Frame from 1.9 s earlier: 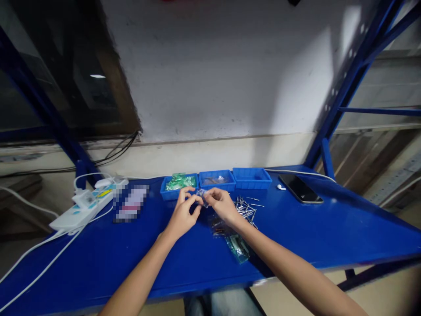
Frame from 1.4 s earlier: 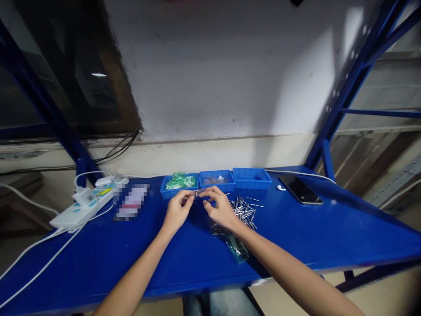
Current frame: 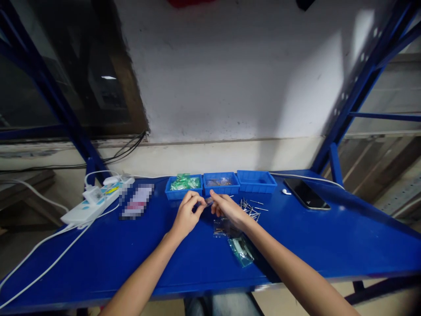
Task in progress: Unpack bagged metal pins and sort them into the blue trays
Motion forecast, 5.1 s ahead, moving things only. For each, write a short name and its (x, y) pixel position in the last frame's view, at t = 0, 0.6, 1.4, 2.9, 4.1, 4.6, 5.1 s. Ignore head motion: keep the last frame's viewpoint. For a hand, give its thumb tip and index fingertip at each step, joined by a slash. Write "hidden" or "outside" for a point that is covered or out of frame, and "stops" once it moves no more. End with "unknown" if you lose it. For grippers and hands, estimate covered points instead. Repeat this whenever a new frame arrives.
small clear bag of pins: (207, 202) (202, 198) (274, 161) hidden hidden hidden hidden
small clear bag of pins: hidden hidden (219, 223) (215, 192) hidden hidden hidden
small clear bag of pins: hidden hidden hidden hidden (225, 214) (220, 199) (216, 191)
left hand: (203, 204)/(205, 205) (198, 195)/(199, 198) (219, 226)/(217, 220) (213, 196)/(216, 195) (224, 209)/(222, 205) (220, 199)/(218, 202) (212, 191)/(215, 195)
right hand: (209, 194)/(208, 204) (211, 203)/(205, 202) (275, 168)/(274, 157) (219, 189)/(216, 195) (239, 178)/(240, 165) (220, 189)/(222, 201) (221, 196)/(214, 194)

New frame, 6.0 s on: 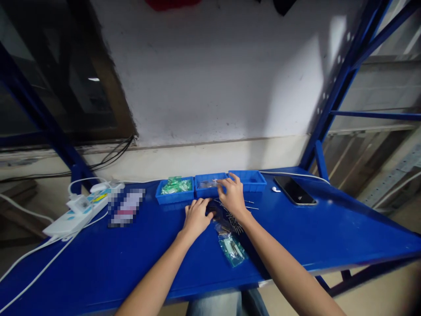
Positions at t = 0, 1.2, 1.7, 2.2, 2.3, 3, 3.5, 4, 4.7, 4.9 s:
small clear bag of pins: hidden (204, 193) (206, 195) (215, 184) (214, 183) hidden hidden hidden hidden hidden
small clear bag of pins: hidden hidden hidden hidden hidden (208, 196) (204, 192) (257, 155) hidden hidden
small clear bag of pins: hidden hidden hidden hidden hidden hidden hidden hidden (208, 195) (214, 186)
left hand: (211, 212)/(212, 201) (198, 188)/(205, 198) (205, 199)/(209, 196) (213, 214)/(211, 210) (210, 212)/(210, 211) (208, 198)/(211, 201) (201, 194)/(202, 194) (224, 221)/(222, 209) (206, 197)/(207, 199) (211, 199)/(211, 201)
right hand: (219, 185)/(215, 183) (211, 193)/(206, 191) (208, 189)/(206, 196) (222, 182)/(220, 173) (220, 184)/(218, 177) (211, 192)/(208, 191) (209, 192)/(206, 197) (251, 161)/(247, 153) (211, 188)/(210, 196) (213, 189)/(215, 183)

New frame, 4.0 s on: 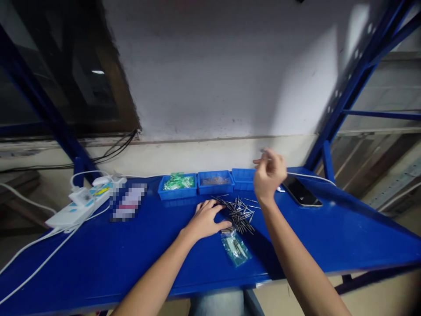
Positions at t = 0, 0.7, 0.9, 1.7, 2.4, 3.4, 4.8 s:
green plastic bag of pins: (236, 248) (236, 248) (236, 248) (236, 248) (236, 248) (238, 251) (210, 191)
small clear bag of pins: hidden (212, 193) (218, 184) hidden hidden hidden hidden
left hand: (228, 220)/(225, 208) (210, 195)/(210, 197) (215, 197)/(215, 199) (220, 205)/(222, 199) (213, 214)/(210, 209) (233, 243)/(235, 219) (204, 188)/(207, 191)
right hand: (258, 159)/(254, 151) (215, 186)/(213, 194) (217, 187)/(219, 181) (225, 182)/(222, 183) (218, 190)/(215, 188) (247, 171)/(242, 164) (216, 192)/(211, 190)

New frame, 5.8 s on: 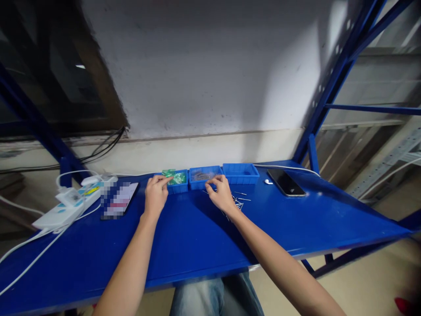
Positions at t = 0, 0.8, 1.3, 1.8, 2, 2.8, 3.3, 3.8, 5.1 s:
thin metal pin: hidden hidden (202, 189) (203, 188) (225, 172) hidden hidden hidden hidden
thin metal pin: hidden hidden hidden hidden hidden hidden (209, 201) (202, 193) hidden
left hand: (164, 181)/(173, 178) (205, 196)/(210, 193) (199, 189)/(199, 186) (201, 189)/(203, 192) (207, 193)/(211, 191) (208, 200)/(210, 201) (209, 204)/(209, 203) (198, 190)/(198, 196) (206, 200)/(206, 204)
right hand: (207, 184)/(206, 184) (217, 187)/(215, 185) (205, 191)/(202, 191) (207, 186)/(209, 193) (224, 171)/(225, 179) (217, 193)/(215, 196) (215, 200)/(209, 199) (206, 201)/(206, 196) (217, 180)/(218, 178)

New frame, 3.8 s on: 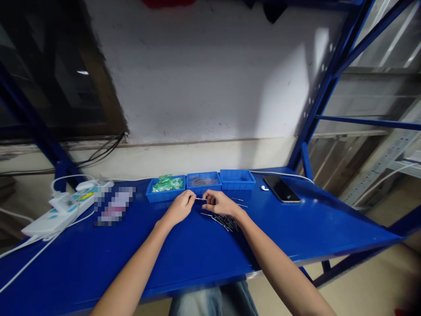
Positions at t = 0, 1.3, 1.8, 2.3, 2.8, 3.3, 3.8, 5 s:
thin metal pin: hidden (207, 208) (200, 196) hidden hidden hidden hidden hidden
left hand: (196, 196)/(196, 202) (203, 206)/(203, 210) (198, 196)/(199, 197) (207, 211)/(209, 208) (198, 197)/(199, 195) (197, 194)/(198, 199) (204, 209)/(205, 211) (210, 208)/(209, 206)
right hand: (204, 207)/(203, 202) (214, 186)/(215, 184) (204, 195)/(203, 199) (233, 174)/(233, 173) (204, 200)/(203, 199) (202, 197)/(203, 199) (228, 175)/(231, 183) (219, 181)/(220, 189)

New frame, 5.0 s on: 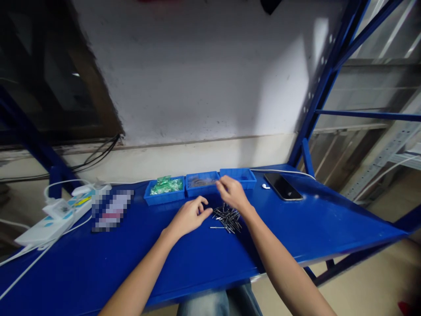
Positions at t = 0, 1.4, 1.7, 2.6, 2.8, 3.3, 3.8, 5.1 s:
thin metal pin: hidden hidden (210, 201) (217, 181) hidden hidden hidden hidden
left hand: (210, 209)/(209, 207) (211, 208)/(213, 207) (203, 202)/(205, 207) (205, 203)/(207, 203) (212, 212)/(212, 212) (196, 197)/(200, 197) (199, 196)/(201, 200) (198, 195)/(199, 201)
right hand: (219, 181)/(219, 189) (227, 174)/(228, 185) (212, 189)/(214, 192) (218, 180)/(218, 185) (233, 176)/(235, 171) (207, 201)/(204, 200) (204, 198)/(204, 197) (209, 198)/(207, 198)

